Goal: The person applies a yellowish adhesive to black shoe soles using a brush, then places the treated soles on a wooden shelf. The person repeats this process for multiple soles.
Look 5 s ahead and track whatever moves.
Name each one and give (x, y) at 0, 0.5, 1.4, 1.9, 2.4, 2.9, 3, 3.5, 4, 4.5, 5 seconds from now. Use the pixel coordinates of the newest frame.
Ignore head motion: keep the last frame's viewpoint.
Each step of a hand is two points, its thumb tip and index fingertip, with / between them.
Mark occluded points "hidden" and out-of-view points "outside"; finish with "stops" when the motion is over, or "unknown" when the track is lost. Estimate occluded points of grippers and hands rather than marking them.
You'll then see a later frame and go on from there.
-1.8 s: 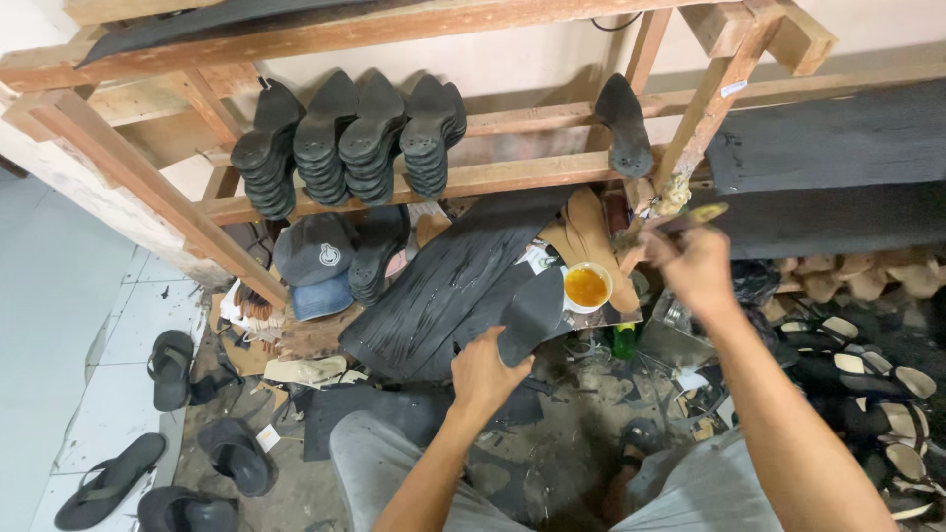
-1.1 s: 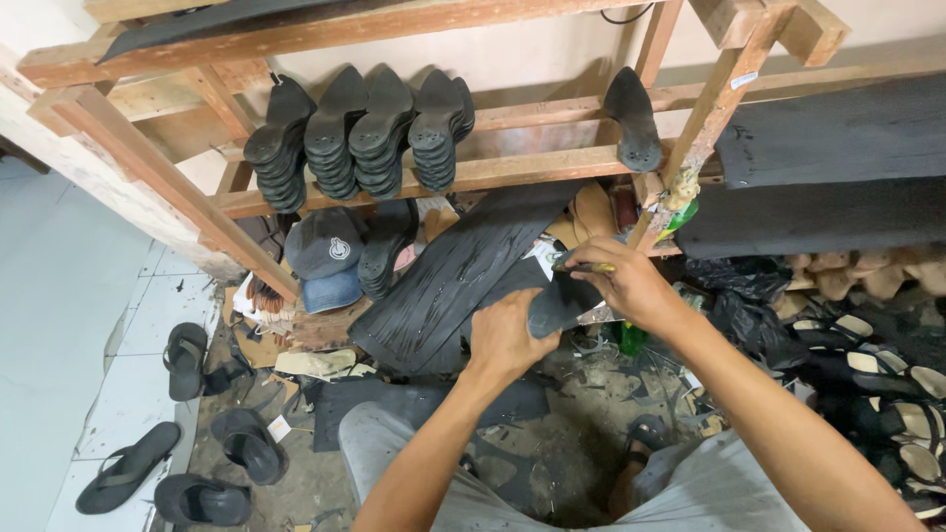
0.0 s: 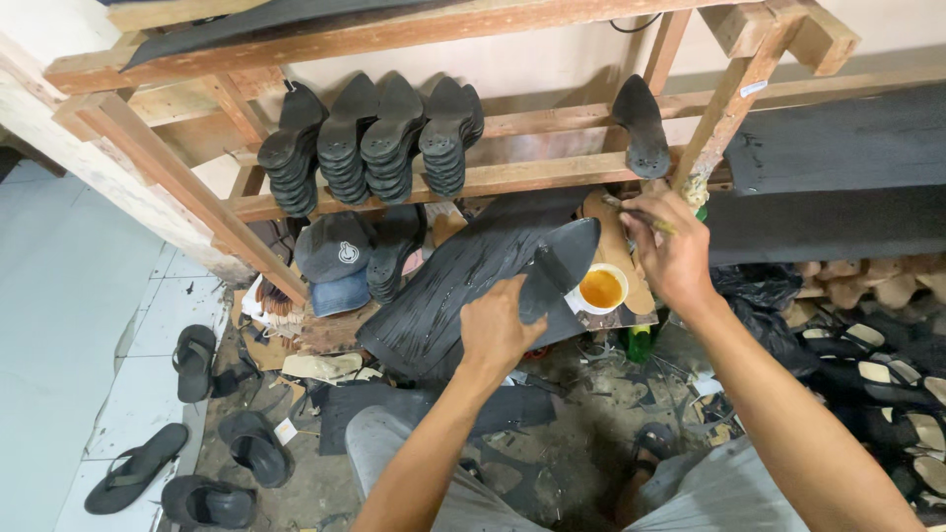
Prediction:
glue brush: (639, 214) (599, 254) (649, 192) (610, 211) (647, 213) (624, 268) (612, 284) (698, 274) (699, 315) (695, 313) (660, 287)
black shoe sole: (559, 267) (565, 274) (566, 275) (572, 280) (572, 276) (577, 265) (575, 264) (556, 167) (575, 134) (581, 124) (583, 132)
left hand: (547, 318)/(526, 277) (556, 320)/(531, 279) (555, 323)/(531, 283) (563, 326)/(542, 282) (559, 325)/(538, 282) (568, 313)/(547, 278) (570, 312)/(545, 275) (582, 233)/(528, 185) (596, 163)/(557, 142) (597, 142)/(546, 117) (463, 122)/(438, 121)
right hand: (629, 218)/(633, 204) (612, 269)/(592, 244) (624, 211)/(629, 203) (593, 222)/(598, 217) (633, 222)/(635, 210) (623, 280)/(606, 256) (612, 297)/(597, 283) (665, 284)/(667, 272) (668, 324)/(669, 315) (664, 323)/(666, 314) (645, 294)/(647, 287)

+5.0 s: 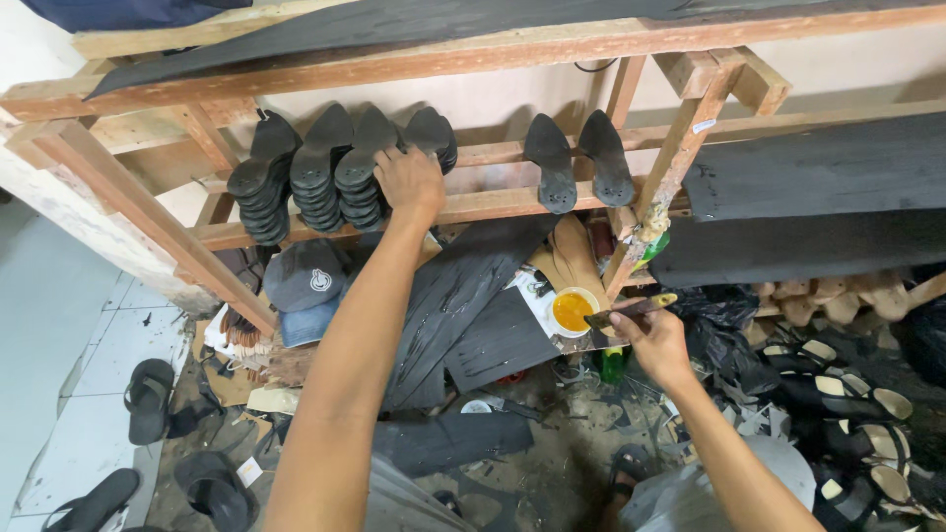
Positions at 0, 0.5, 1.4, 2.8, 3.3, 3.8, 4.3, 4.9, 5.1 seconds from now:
glue brush: (628, 310) (586, 302) (594, 307) (591, 294) (597, 307) (611, 296) (682, 233) (582, 270) (587, 292)
black shoe sole: (424, 136) (462, 286) (493, 295) (484, 174) (484, 174) (485, 156) (542, 264) (550, 304) (552, 281)
left hand: (435, 152)/(411, 150) (479, 345)/(453, 311) (507, 340)/(470, 314) (305, 48)/(330, 70) (520, 232)/(508, 227) (495, 193)/(470, 170) (525, 309)/(501, 271) (541, 335)/(526, 292) (536, 329)/(516, 289)
right hand: (615, 317)/(617, 310) (573, 311)/(578, 301) (587, 315)/(591, 307) (588, 298)/(593, 290) (591, 313)/(595, 304) (608, 298)/(609, 292) (645, 247)/(649, 234) (574, 279)/(570, 263) (576, 302)/(572, 286)

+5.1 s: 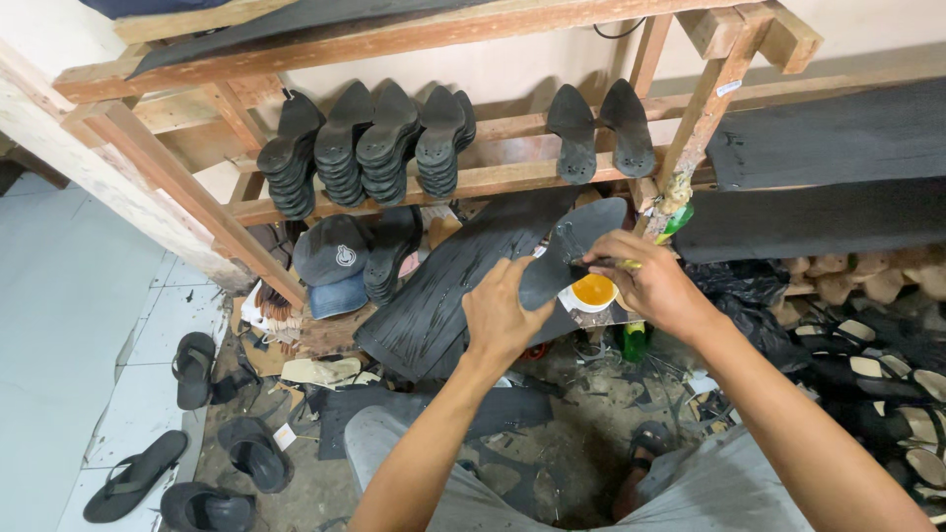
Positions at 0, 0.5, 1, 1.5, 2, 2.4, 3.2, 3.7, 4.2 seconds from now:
glue brush: (606, 263) (611, 215) (591, 268) (596, 220) (618, 205) (586, 283) (584, 285) (657, 321) (671, 338)
black shoe sole: (571, 251) (561, 270) (549, 249) (557, 271) (559, 258) (550, 264) (531, 250) (507, 124) (522, 143)
left hand: (555, 300)/(536, 261) (553, 309)/(536, 265) (537, 296)/(516, 254) (555, 305)/(536, 261) (545, 308)/(524, 265) (542, 314)/(519, 273) (532, 296)/(499, 266) (528, 156)/(489, 133) (465, 138)/(444, 102)
right hand: (596, 273)/(591, 257) (593, 226)/(600, 221) (592, 272)/(584, 251) (593, 222)/(601, 217) (598, 213)/(599, 199) (595, 286)/(581, 259) (588, 293)/(583, 274) (634, 325)/(635, 314) (644, 340)/(644, 328)

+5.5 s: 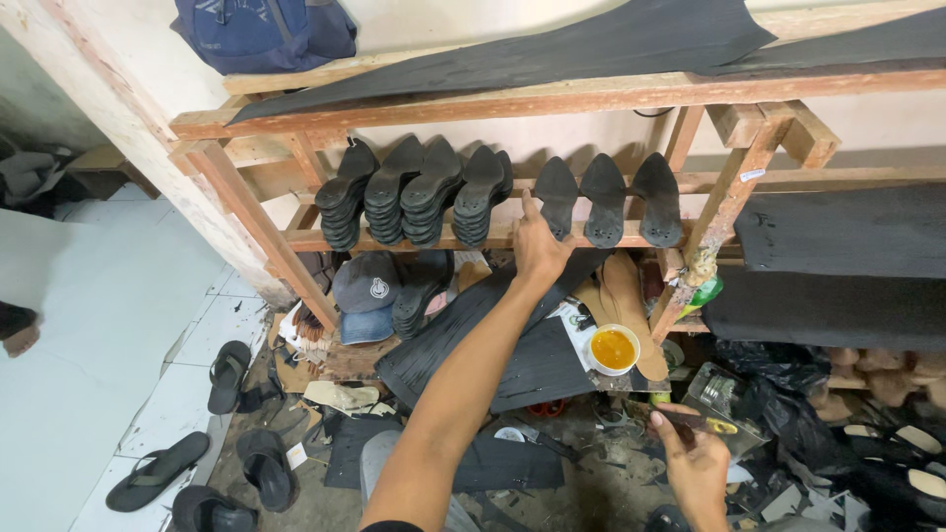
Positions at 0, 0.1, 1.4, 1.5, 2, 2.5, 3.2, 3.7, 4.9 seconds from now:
glue brush: (683, 418) (683, 416) (654, 420) (655, 422) (654, 423) (656, 425) stops
black shoe sole: (658, 198) (658, 198) (658, 198) (658, 198) (658, 198) (658, 198) (658, 198) (658, 198) (638, 237)
left hand: (582, 234)/(522, 188) (575, 236)/(518, 189) (557, 283)/(540, 250) (553, 277)/(536, 245) (549, 237)/(538, 236) (543, 255)/(536, 249) (550, 233)/(547, 239) (591, 240)/(578, 237) (598, 319)/(594, 313)
right hand: (657, 418)/(658, 408) (656, 417)/(657, 407) (633, 418)/(636, 410) stops

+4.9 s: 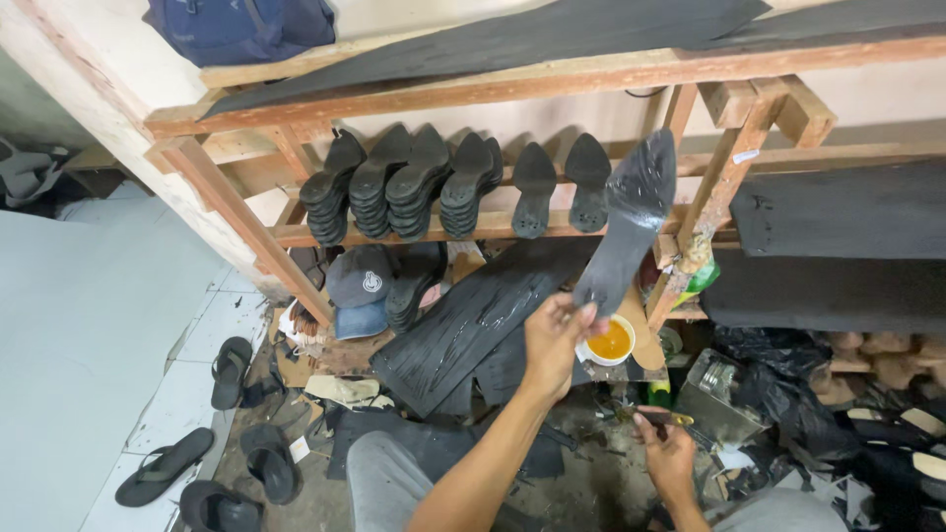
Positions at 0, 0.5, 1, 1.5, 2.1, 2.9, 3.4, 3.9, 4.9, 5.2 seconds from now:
glue brush: (658, 417) (669, 422) (650, 419) (691, 366) outside hidden hidden hidden hidden hidden
black shoe sole: (628, 225) (303, 103) (301, 34) (333, 40) (327, 52) (339, 63) (330, 62) stops
long black rubber sheet: (525, 44) (525, 44) (525, 44) (525, 44) (548, 29) hidden hidden outside outside (881, 17)
left hand: (591, 308)/(587, 302) (297, 213)/(302, 213) (285, 94)/(293, 97) (306, 72)/(315, 78) (314, 65)/(318, 71) (321, 92)/(318, 99) (303, 103)/(287, 109) (688, 130)/(699, 57) (787, 96)/(822, 55) (777, 86)/(816, 44)
right hand: (634, 407)/(636, 399) (641, 407)/(646, 399) (626, 406)/(632, 397) (663, 358)/(663, 346) outside unknown

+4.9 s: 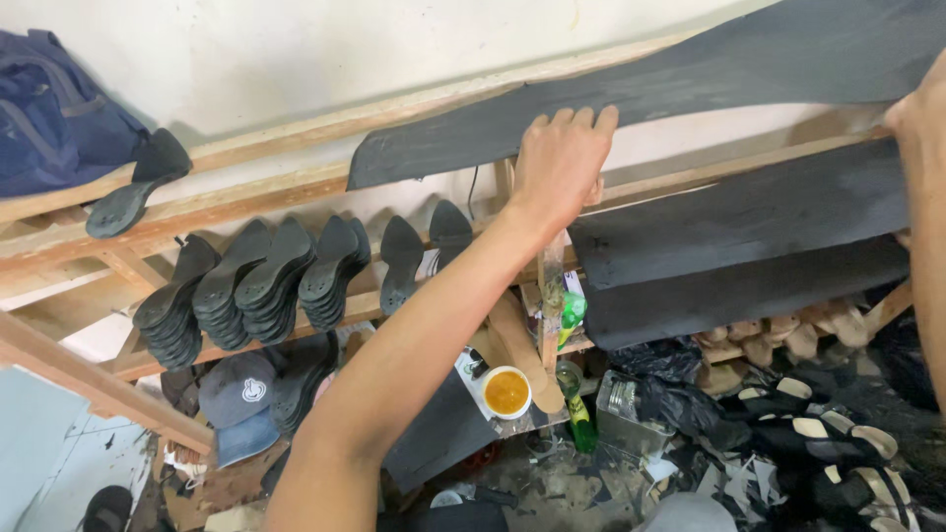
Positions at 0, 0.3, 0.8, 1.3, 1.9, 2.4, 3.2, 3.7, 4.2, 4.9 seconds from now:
glue brush: hidden hidden hidden hidden hidden outside (900, 248) hidden hidden (817, 492)
long black rubber sheet: (650, 89) (608, 94) (577, 122) (618, 145) (795, 249) (789, 217) (713, 240) (717, 253) (819, 361) (712, 478)
left hand: (585, 153)/(599, 118) (571, 148)/(588, 112) (575, 183)/(590, 142) (554, 221)/(585, 150) (686, 346)/(713, 298) (692, 304)/(703, 262) (658, 280)/(674, 244) (709, 290)/(730, 250) (806, 446)/(827, 392) outside/(631, 517)
right hand: (862, 25)/(905, 7) (805, 53)/(836, 46) (784, 57)/(806, 57) (874, 53)/(887, 56) outside (945, 162)/outside (825, 209)/(920, 231) unknown

